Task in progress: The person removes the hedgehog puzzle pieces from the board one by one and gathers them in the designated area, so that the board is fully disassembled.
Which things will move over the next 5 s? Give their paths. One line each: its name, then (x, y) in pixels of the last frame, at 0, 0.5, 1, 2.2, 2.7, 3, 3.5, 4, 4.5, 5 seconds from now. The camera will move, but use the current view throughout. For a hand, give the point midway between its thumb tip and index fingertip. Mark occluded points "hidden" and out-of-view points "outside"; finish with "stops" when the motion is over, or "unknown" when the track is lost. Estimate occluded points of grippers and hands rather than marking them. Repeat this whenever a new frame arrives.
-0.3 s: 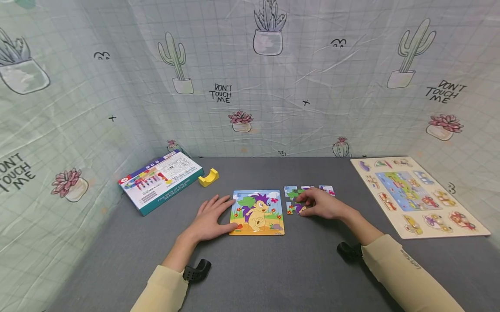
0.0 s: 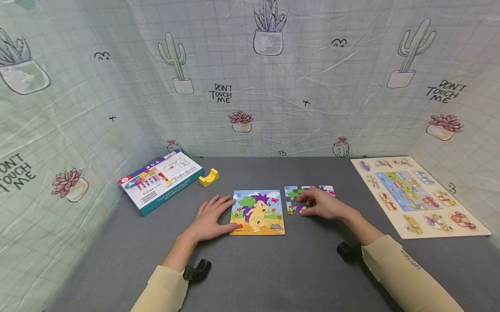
right hand: (297, 208) (296, 206) (286, 199) (255, 202) (254, 206) (253, 207) (253, 208) (253, 207) (253, 203) (253, 200)

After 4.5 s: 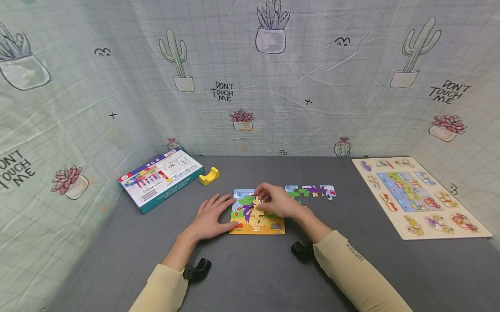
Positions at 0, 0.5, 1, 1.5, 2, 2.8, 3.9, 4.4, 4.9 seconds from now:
tan puzzle piece with hedgehog body: (257, 209) (257, 210) (268, 207) (292, 210) (308, 209) (315, 209) stops
right hand: (253, 203) (254, 199) (267, 197) (290, 200) (307, 199) (314, 200) (316, 209) stops

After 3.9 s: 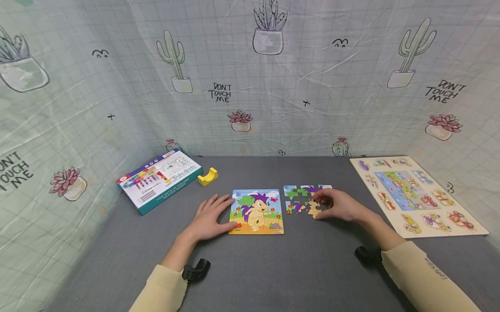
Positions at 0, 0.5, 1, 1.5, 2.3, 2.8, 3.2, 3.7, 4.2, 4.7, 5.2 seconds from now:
right hand: (314, 209) (313, 209) (313, 206) (302, 200) (271, 201) (266, 205) (265, 209) (264, 211) (264, 209) stops

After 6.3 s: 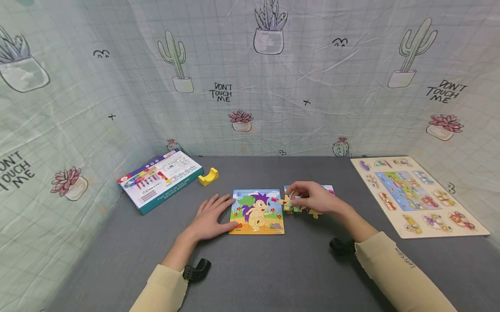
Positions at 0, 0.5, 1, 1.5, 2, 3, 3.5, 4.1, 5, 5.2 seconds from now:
puzzle piece with hedgehog snout and flower: (291, 204) (311, 206) (326, 206) (334, 207) stops
right hand: (288, 201) (308, 200) (323, 202) (331, 204) (329, 204) (333, 207) (332, 202) (309, 193) (270, 195) (263, 196)

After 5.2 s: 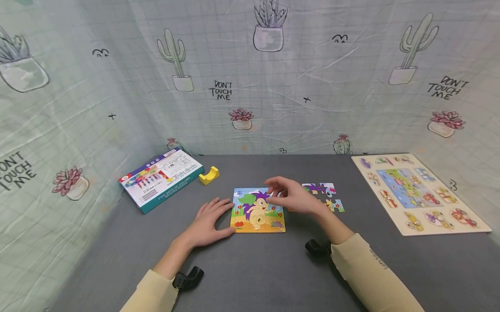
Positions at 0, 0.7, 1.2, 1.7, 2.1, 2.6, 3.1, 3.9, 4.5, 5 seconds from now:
orange corner puzzle piece with red apple: (241, 223) (241, 223) (241, 223) (241, 223) (241, 223) (240, 223) (240, 220) (240, 219) (245, 216) (257, 217)
right hand: (264, 194) (246, 207) (242, 212) (242, 216) (241, 219) (241, 219) (240, 216) (241, 211) (246, 206) (258, 208)

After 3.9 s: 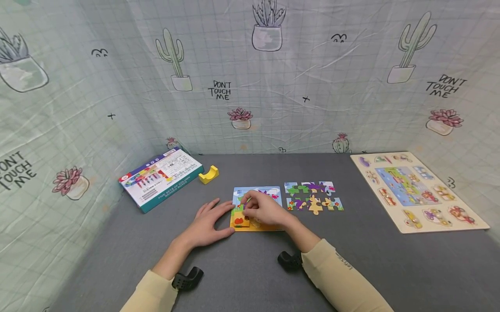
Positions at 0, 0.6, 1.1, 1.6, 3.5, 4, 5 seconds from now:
orange corner puzzle piece with red apple: (240, 218) (245, 214) (256, 216) (276, 216) (296, 220) stops
right hand: (240, 210) (245, 205) (257, 206) (276, 208) (294, 218) (294, 219) (274, 209)

